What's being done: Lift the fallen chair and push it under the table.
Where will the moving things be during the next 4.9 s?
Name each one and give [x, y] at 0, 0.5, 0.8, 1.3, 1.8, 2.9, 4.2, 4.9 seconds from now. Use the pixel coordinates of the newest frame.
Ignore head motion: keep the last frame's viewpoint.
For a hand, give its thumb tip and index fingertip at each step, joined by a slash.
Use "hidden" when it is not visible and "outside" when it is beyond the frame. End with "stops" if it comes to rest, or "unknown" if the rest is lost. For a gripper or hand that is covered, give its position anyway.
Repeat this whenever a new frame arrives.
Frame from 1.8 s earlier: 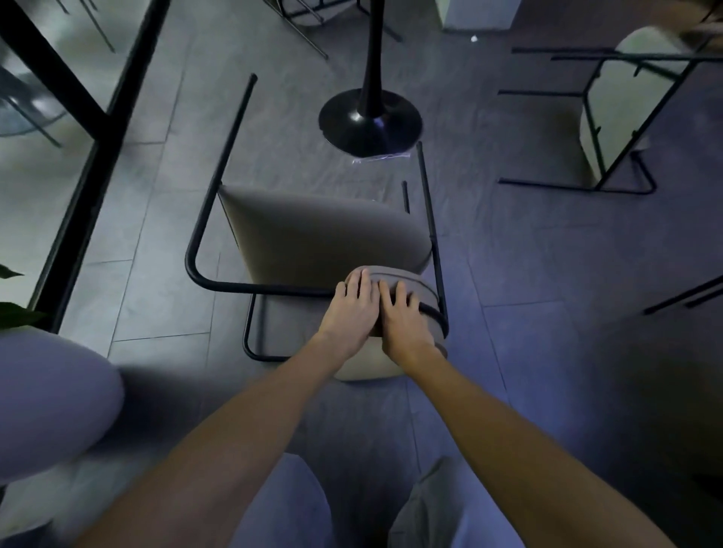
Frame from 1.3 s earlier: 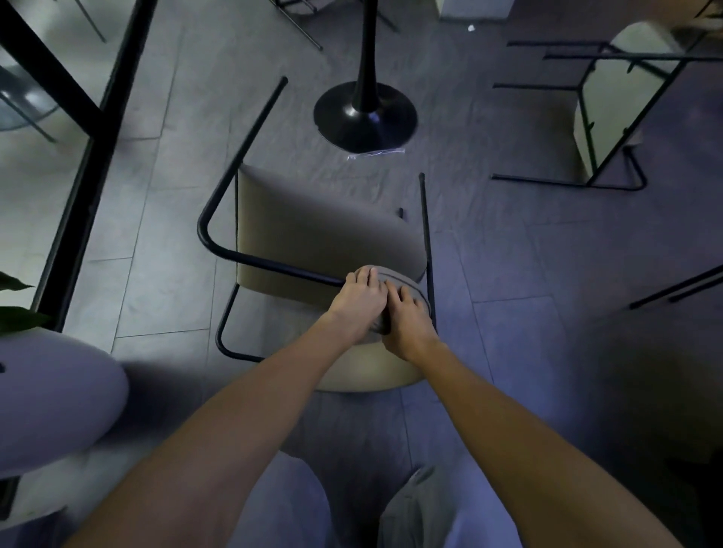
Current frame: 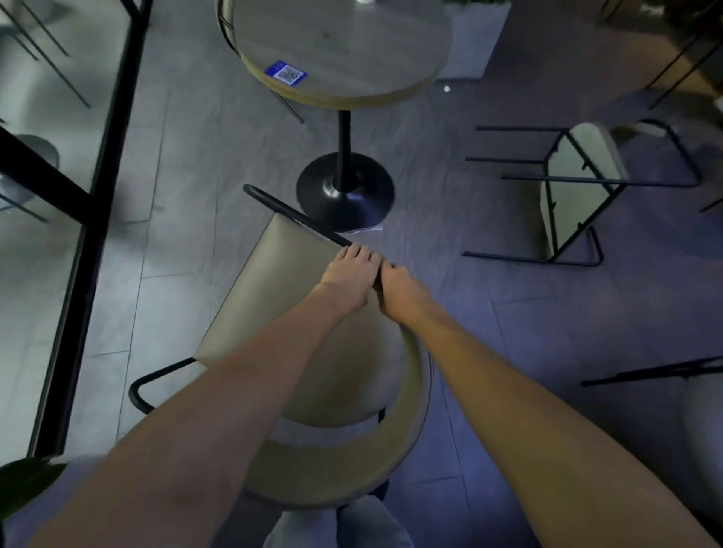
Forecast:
beige armchair with black metal frame: [311, 345] [327, 286] [330, 275] [325, 270] [325, 270] [330, 279] [296, 243] [281, 209]
left hand: [359, 290]/[374, 260] [390, 224]/[396, 189] [398, 208]/[400, 175] [402, 210]/[401, 183] [425, 295]/[393, 284] [377, 358]/[375, 340] [215, 297]/[232, 283] [191, 249]/[208, 240]
right hand: [380, 291]/[381, 267] [402, 228]/[410, 190] [411, 219]/[418, 175] [416, 217]/[410, 182] [445, 292]/[411, 268] [423, 316]/[419, 318] [305, 306]/[311, 299] [270, 270]/[278, 265]

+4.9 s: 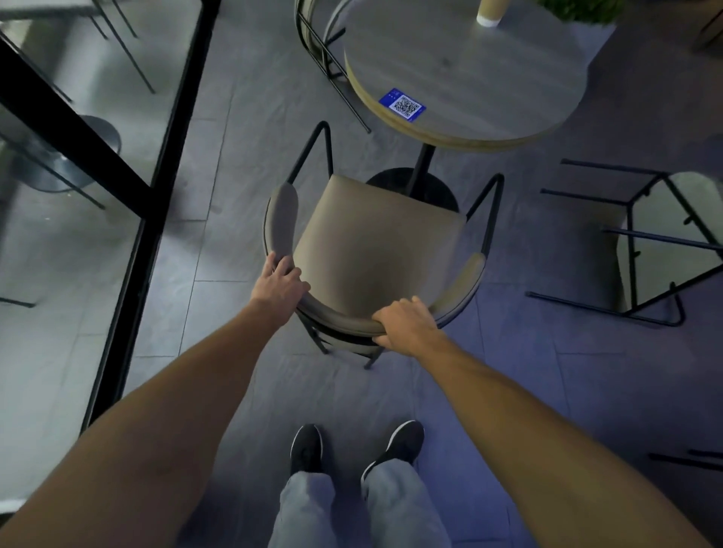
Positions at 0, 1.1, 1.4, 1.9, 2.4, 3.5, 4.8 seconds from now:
beige armchair with black metal frame: [375, 251] [383, 217] [384, 215] [383, 236] stops
left hand: [289, 298]/[305, 287] [287, 224]/[304, 223] [291, 225]/[306, 218] [387, 242]/[381, 230] [701, 248]/[681, 221] outside outside
right hand: [375, 334]/[382, 327] [359, 271]/[364, 265] [362, 269]/[367, 262] [391, 251]/[408, 238] [686, 266]/[714, 241] outside outside

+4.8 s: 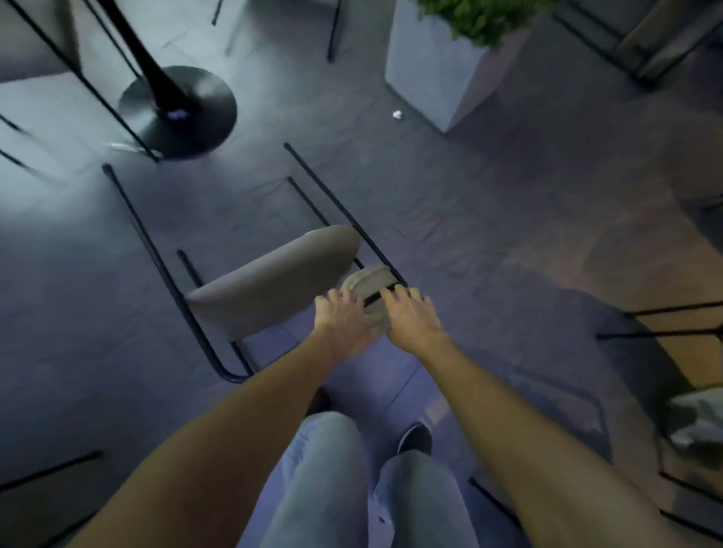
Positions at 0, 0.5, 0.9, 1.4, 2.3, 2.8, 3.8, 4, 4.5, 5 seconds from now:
beige armchair with black metal frame: [282, 282] [280, 284] [279, 283] [272, 299] [249, 262] [237, 196] [198, 158] [198, 158] [217, 175] [222, 174]
left hand: [372, 324]/[352, 297] [368, 312]/[357, 281] [357, 300]/[356, 274] [342, 314]/[347, 294] [258, 171]/[266, 149] [249, 84]/[234, 50] [246, 51]/[213, 28] [267, 76]/[230, 70] [330, 160]/[307, 157] [320, 176]/[314, 158]
right hand: [392, 327]/[387, 292] [374, 322]/[367, 282] [375, 319]/[366, 279] [363, 337]/[359, 301] [281, 172]/[282, 151] [253, 79]/[244, 38] [260, 57]/[225, 25] [278, 65]/[233, 43] [324, 118]/[310, 126] [334, 138]/[323, 137]

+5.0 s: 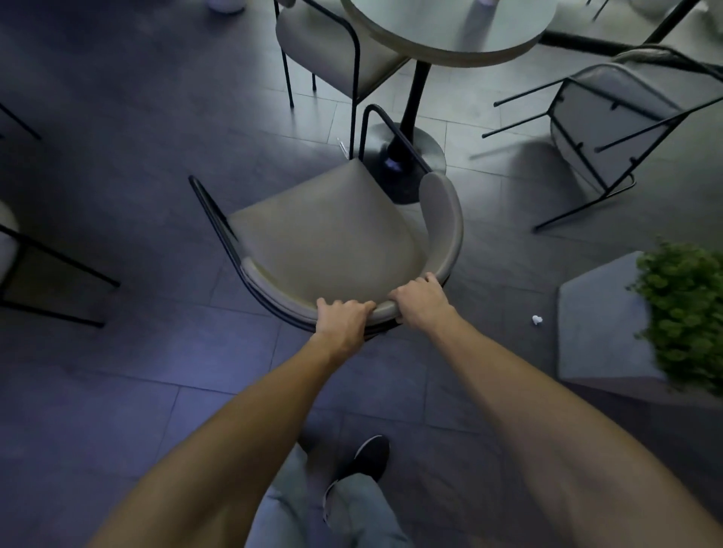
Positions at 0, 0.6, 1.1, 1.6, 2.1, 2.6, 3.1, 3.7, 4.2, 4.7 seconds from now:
beige armchair with black metal frame: [333, 240] [391, 223] [393, 183] [396, 156] [399, 146] [398, 145] [414, 215] stops
left hand: [351, 328]/[367, 310] [347, 272]/[363, 269] [349, 217]/[364, 216] [355, 184]/[367, 184] [357, 178]/[372, 169] [370, 182]/[374, 166] [313, 30]/[308, 14] outside outside outside
right hand: [400, 313]/[397, 302] [397, 299]/[407, 289] [394, 242]/[401, 234] [396, 207]/[403, 202] [400, 195]/[406, 186] [389, 191]/[404, 181] [316, 29]/[340, 14] outside outside outside

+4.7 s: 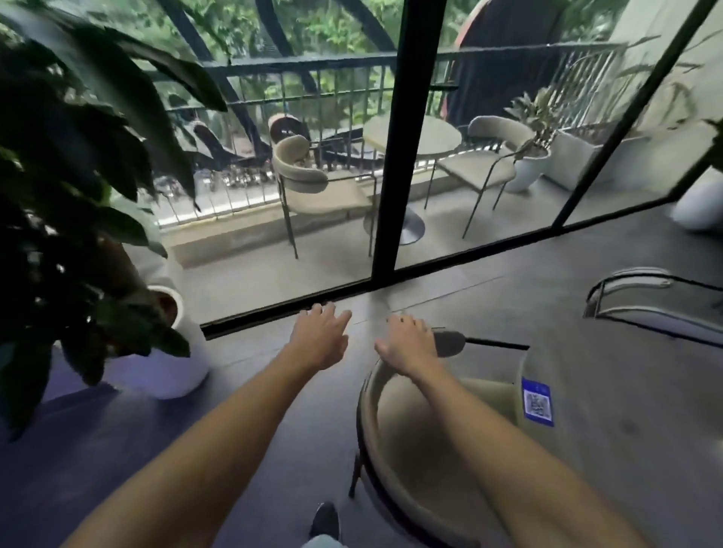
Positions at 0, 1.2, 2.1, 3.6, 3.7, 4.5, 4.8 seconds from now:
beige armchair with black metal frame: [655, 307] [655, 307] [671, 331] [667, 387] [666, 380] [663, 356] [658, 356]
left hand: [347, 336]/[343, 316] [528, 192]/[536, 191] [642, 204]/[647, 207] [651, 260]/[658, 266] [659, 253]/[670, 259] [685, 233]/[695, 240] [673, 234]/[678, 245]
right hand: [377, 341]/[390, 327] [540, 199]/[555, 204] [643, 207]/[658, 209] [658, 255]/[668, 260] [667, 246]/[678, 253] [697, 232]/[698, 239] [683, 236]/[684, 243]

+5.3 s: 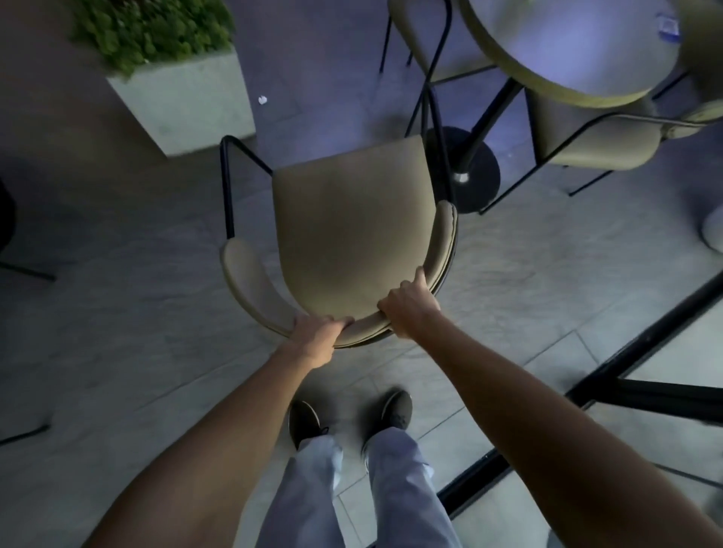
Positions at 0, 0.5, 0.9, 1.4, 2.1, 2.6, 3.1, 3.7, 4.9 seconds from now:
beige armchair with black metal frame: [352, 235] [358, 252] [373, 253] [407, 214] [463, 149] [474, 125] [474, 122] [468, 124] [558, 100]
left hand: [326, 344]/[352, 320] [310, 336]/[338, 329] [313, 321]/[339, 321] [345, 275]/[369, 276] [395, 195]/[413, 193] [422, 176]/[426, 168] [409, 160]/[414, 148] [404, 166]/[405, 155] outside/[722, 125]
right hand: [396, 319]/[396, 308] [389, 335]/[386, 328] [386, 339]/[385, 335] [410, 298]/[412, 293] [454, 226]/[453, 225] [476, 204]/[469, 203] [478, 200]/[468, 199] [477, 201]/[464, 201] outside

